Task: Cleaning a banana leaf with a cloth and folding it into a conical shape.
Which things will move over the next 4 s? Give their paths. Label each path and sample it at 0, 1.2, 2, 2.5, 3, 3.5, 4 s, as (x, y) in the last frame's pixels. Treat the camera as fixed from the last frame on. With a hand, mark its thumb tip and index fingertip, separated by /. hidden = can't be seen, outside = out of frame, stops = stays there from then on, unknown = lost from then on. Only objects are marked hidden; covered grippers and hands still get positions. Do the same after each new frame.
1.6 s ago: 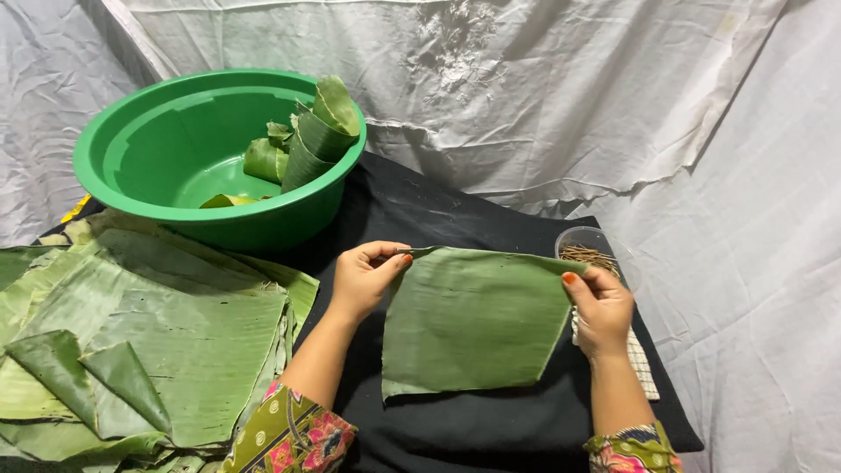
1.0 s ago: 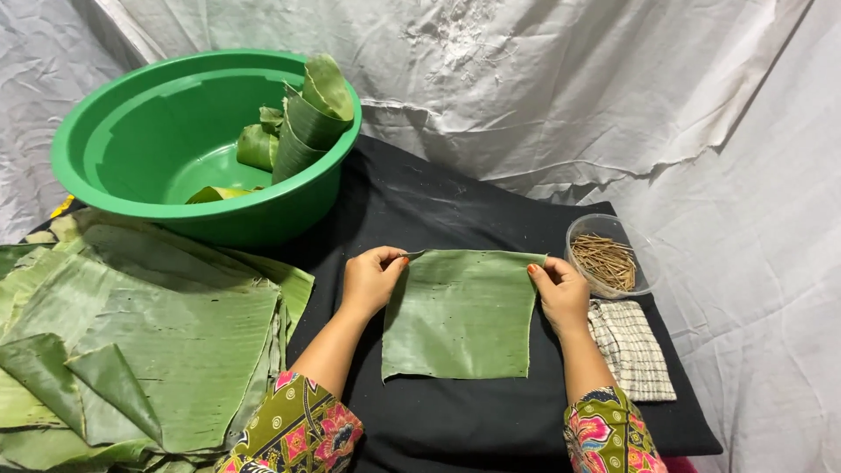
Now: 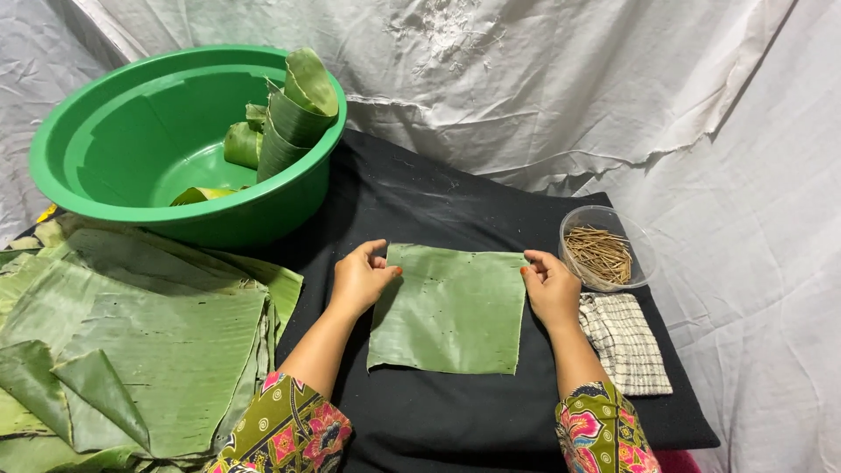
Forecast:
left hand: (396, 275)/(384, 248) (394, 266)/(379, 247) (402, 281)/(387, 258) (388, 285)/(378, 266) (381, 275)/(369, 250) (382, 275)/(389, 257) (391, 279)/(399, 258)
right hand: (523, 272)/(525, 257) (527, 276)/(528, 258) (542, 267)/(547, 253) (525, 279)/(534, 280) (516, 294)/(521, 283) (515, 313)/(510, 269) (509, 303)/(501, 286)

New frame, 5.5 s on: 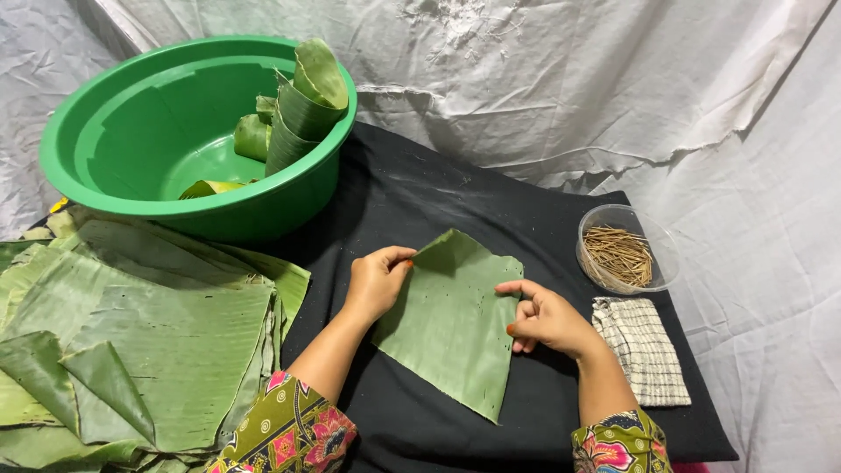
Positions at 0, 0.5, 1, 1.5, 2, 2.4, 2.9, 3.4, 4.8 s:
square green banana leaf piece: (455, 321) (464, 328) (471, 331) (469, 330) (468, 330) (470, 328) (468, 326) (479, 326) (468, 317)
left hand: (406, 267)/(415, 256) (432, 292)/(444, 283) (438, 316)/(449, 298) (431, 302)/(434, 283) (425, 304)/(435, 282) (421, 310)/(437, 284) (413, 303)/(424, 281) (446, 326)/(459, 294) (488, 391)/(497, 373)
right hand: (511, 332)/(500, 293) (528, 278)/(519, 257) (492, 302)/(486, 282) (485, 302)/(482, 276) (486, 311)/(481, 283) (487, 312)/(484, 268) (489, 309)/(480, 283) (492, 307)/(482, 282) (497, 309)/(482, 280)

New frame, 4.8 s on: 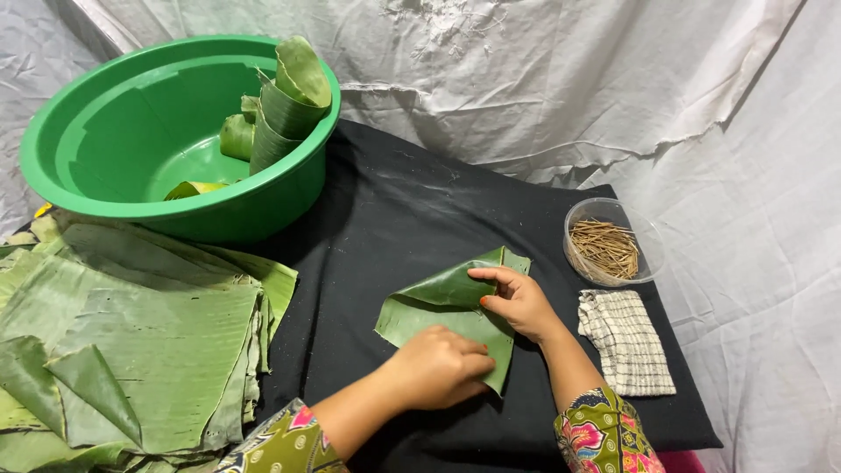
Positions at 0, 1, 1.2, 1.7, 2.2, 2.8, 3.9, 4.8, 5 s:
square green banana leaf piece: (456, 313) (468, 298) (469, 293) (473, 291) (469, 295) (464, 304) (481, 293) stops
left hand: (476, 385)/(484, 367) (460, 340)/(443, 290) (440, 320)/(437, 311) (438, 299)/(440, 304) (435, 299)/(429, 308) (440, 297)/(446, 325) (460, 310)/(468, 283) stops
right hand: (486, 305)/(471, 276) (486, 291)/(490, 250) (492, 285)/(493, 249) (510, 281)/(499, 253) (492, 299)/(498, 244) (501, 289)/(502, 236) (497, 274)/(492, 290) (504, 268)/(500, 282) (508, 265)/(503, 282)

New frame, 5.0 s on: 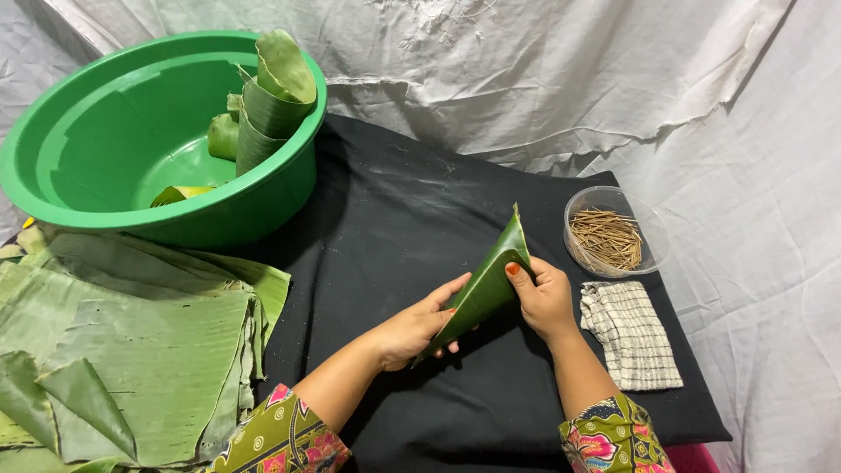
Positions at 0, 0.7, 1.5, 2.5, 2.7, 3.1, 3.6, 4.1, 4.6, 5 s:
square green banana leaf piece: (484, 286) (492, 284) (498, 285) (501, 291) (496, 308) (479, 364) (479, 366) (461, 293) (457, 283) (458, 280)
left hand: (458, 310)/(467, 275) (459, 308)/(473, 283) (458, 313)/(471, 305) (466, 316)/(482, 294) (466, 321)/(464, 272) (463, 336)/(473, 284) (450, 335)/(447, 328) (431, 295)/(430, 290) (432, 301)/(429, 285) (425, 298)/(429, 287)
right hand: (506, 260)/(501, 278) (504, 265)/(507, 272) (511, 271)/(516, 270) (533, 257)/(530, 263) (521, 268)/(518, 270) (471, 321)/(474, 322) (462, 327)/(471, 322) (466, 341)/(477, 249) (492, 327)/(476, 270) (501, 329)/(480, 276)

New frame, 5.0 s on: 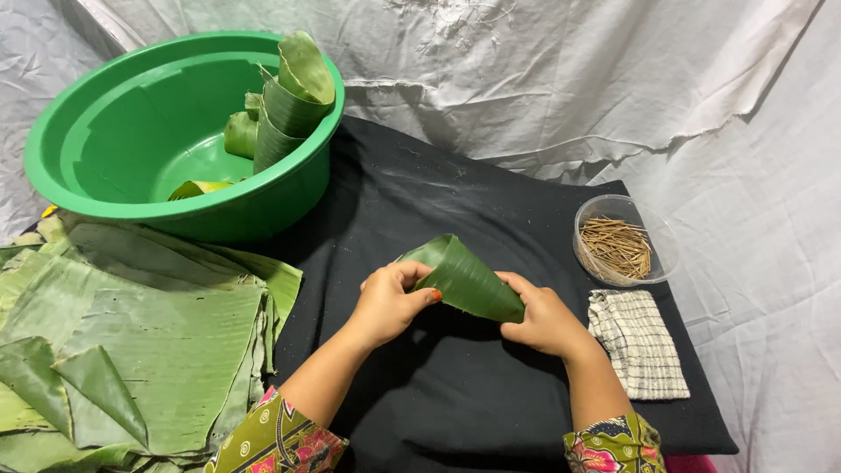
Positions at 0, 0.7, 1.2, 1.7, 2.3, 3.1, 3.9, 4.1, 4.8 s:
square green banana leaf piece: (468, 281) (508, 311) (599, 326) (595, 313) (599, 305) (572, 267) stops
left hand: (436, 298)/(440, 287) (467, 310)/(471, 295) (554, 314)/(557, 300) (552, 305)/(554, 294) (553, 300)/(558, 290) (536, 284)/(539, 275) stops
right hand: (509, 331)/(490, 278) (557, 317)/(540, 269) (648, 244)/(639, 231) (610, 252)/(604, 251) (631, 239)/(629, 235) (565, 291)/(554, 284) (561, 296)/(551, 289) (563, 296)/(554, 291) (567, 291)/(555, 284)

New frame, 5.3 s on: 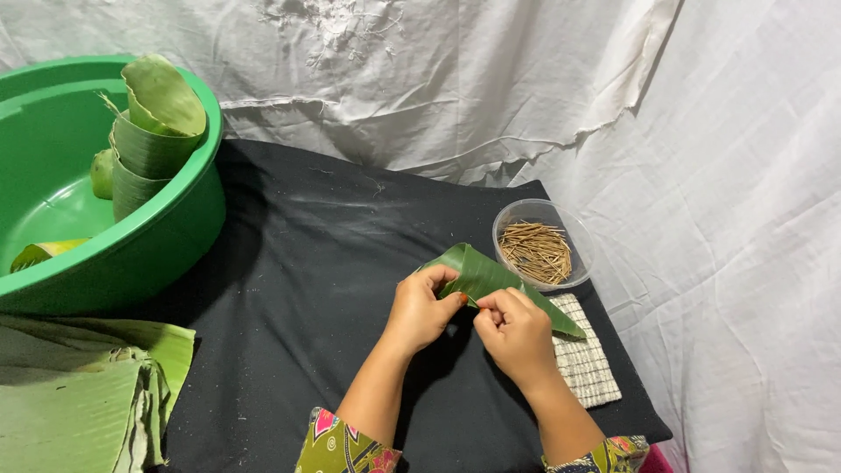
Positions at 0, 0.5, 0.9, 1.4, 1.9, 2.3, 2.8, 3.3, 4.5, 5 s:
left hand: (462, 301)/(465, 287) (463, 299)/(466, 287) (461, 302)/(465, 288) (461, 304)/(469, 289) (461, 307)/(471, 292) (450, 295)/(462, 287) (458, 293)/(464, 287) (460, 295)/(466, 289) (453, 291)/(458, 278) (445, 294)/(453, 278)
right hand: (485, 310)/(480, 310) (484, 310)/(479, 310) (478, 314)/(477, 309) (481, 321)/(480, 316) (478, 316)/(475, 312) (474, 315)/(472, 308) (476, 311)/(470, 306) (475, 308)/(472, 305) (477, 317)/(507, 272) (496, 320)/(507, 273)

